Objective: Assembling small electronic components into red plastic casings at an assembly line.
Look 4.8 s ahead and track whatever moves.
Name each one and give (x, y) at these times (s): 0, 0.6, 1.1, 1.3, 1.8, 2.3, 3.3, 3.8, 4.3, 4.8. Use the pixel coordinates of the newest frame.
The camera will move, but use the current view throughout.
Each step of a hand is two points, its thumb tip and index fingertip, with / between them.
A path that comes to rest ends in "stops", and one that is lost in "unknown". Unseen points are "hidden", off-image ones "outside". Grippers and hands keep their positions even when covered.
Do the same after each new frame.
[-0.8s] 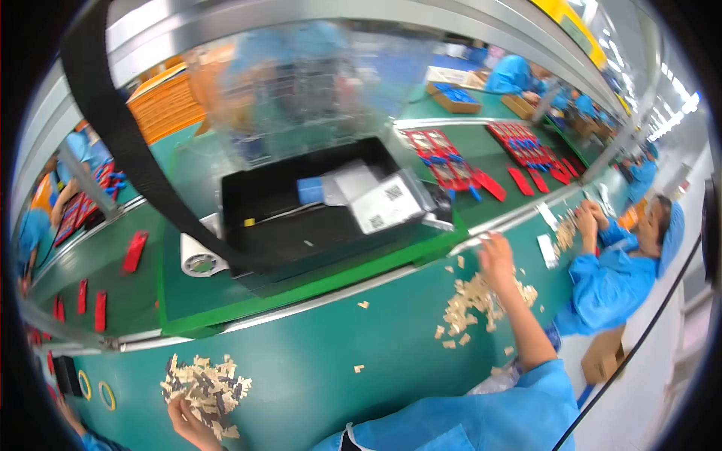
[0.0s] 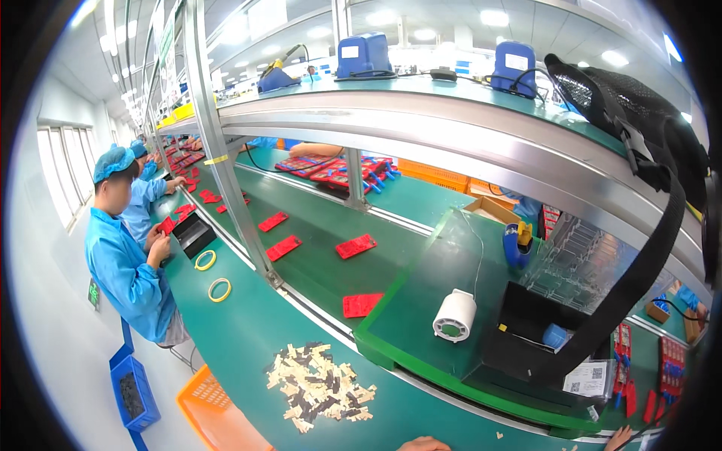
red plastic casing: (650, 407) (650, 407) (647, 405) (639, 423) outside outside outside outside outside outside
small black component with beige backing: hidden (463, 450) (468, 447) (459, 444) (440, 434) (443, 437) outside (447, 433) outside outside
left hand: outside outside outside outside/(458, 449) (439, 436)/(448, 433) (436, 432)/(443, 430) outside (435, 439)/(442, 442) outside outside
right hand: (618, 431)/(627, 426) (627, 422)/(636, 417) (636, 418)/(641, 414) (627, 429)/(634, 425) outside (447, 432)/(448, 427) outside/(457, 449) (448, 442)/(457, 435) outside outside

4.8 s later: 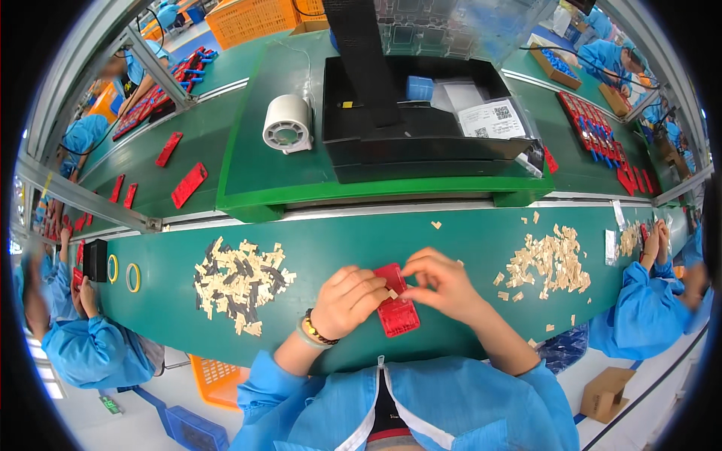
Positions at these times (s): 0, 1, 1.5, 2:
small black component with beige backing: (393, 294) (387, 277) stops
left hand: (383, 296)/(384, 289) (372, 288)/(387, 266) (394, 314)/(387, 291) (393, 314)/(388, 291)
right hand: (407, 286)/(407, 271) (392, 292)/(391, 277) (391, 266)/(391, 268) (391, 269)/(392, 270)

